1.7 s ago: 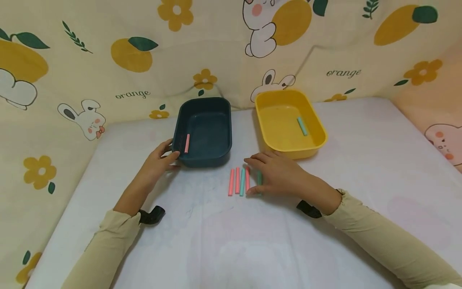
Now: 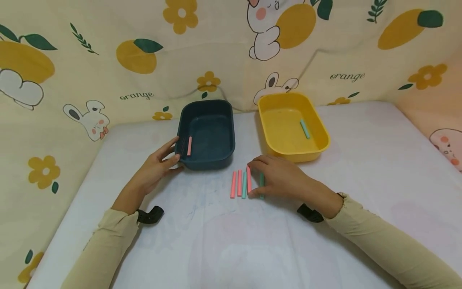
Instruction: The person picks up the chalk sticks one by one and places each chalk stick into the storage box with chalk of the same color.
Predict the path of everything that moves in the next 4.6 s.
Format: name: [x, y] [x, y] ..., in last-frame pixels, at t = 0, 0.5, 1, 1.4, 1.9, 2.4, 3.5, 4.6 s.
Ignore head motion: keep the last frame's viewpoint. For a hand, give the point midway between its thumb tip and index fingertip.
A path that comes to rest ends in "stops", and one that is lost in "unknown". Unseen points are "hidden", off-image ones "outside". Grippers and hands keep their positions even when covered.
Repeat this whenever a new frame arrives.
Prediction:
pink chalk stick: [249, 180] [248, 180] [249, 174] [245, 165] [226, 155] [210, 149] [195, 145] [193, 146]
right hand: [253, 181] [252, 180] [254, 177] [249, 165] [231, 156] [214, 149] [199, 145] [196, 148]

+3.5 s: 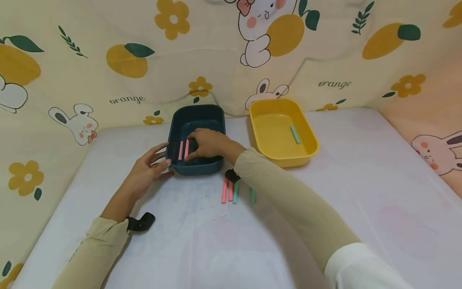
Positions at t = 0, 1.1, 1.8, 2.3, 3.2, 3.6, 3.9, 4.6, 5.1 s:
pink chalk stick: [224, 190] [224, 190] [224, 190] [224, 190] [224, 190] [210, 186] [213, 190] [215, 193] [209, 195]
right hand: [191, 149] [187, 152] [188, 149] [181, 144] [220, 186] [218, 194] [221, 195] [219, 189] [212, 190]

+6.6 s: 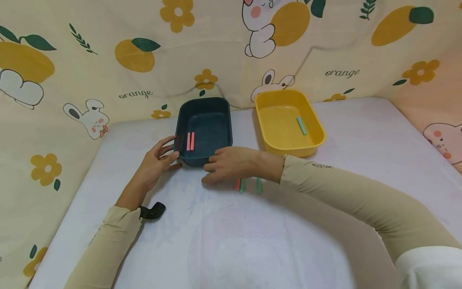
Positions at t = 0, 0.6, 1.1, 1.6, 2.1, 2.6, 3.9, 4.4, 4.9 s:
pink chalk stick: hidden [209, 175] [207, 152] [205, 138] [201, 141] [196, 140] stops
right hand: [218, 178] [212, 177] [210, 153] [209, 139] [205, 140] [201, 140] [199, 139] [200, 134] [227, 159]

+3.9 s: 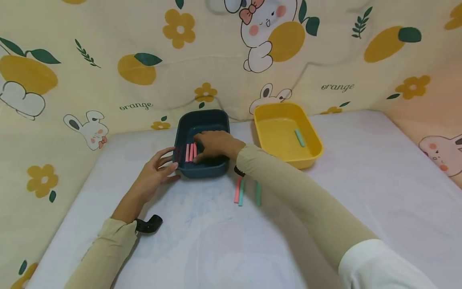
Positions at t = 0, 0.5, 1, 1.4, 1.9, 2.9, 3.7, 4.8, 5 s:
pink chalk stick: [238, 190] [238, 190] [238, 190] [238, 190] [238, 190] [235, 188] [234, 187] [225, 174] [216, 167]
right hand: [198, 149] [199, 144] [226, 169] [236, 184] [236, 189] [234, 188] [233, 185] [225, 173] [217, 163]

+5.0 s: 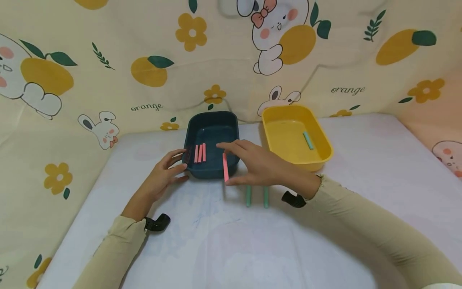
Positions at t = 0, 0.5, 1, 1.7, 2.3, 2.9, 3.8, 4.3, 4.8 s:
pink chalk stick: [226, 168] [208, 153] stops
right hand: [227, 164] [210, 147] [209, 145] [207, 147] [208, 144] [208, 147] [205, 141] [225, 152] [276, 160]

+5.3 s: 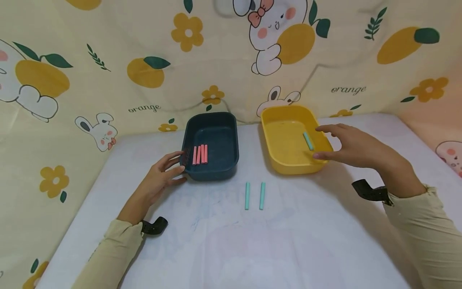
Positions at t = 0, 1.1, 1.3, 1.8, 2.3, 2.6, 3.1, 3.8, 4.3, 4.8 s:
green chalk stick: [248, 196] [248, 196] [248, 196] [248, 196] [248, 196] [248, 196] [248, 196] [248, 195] [257, 194] [264, 180]
left hand: [188, 159] [189, 159] [189, 159] [189, 152] [227, 186] [234, 194] [255, 195] [253, 195] [262, 196] [270, 180]

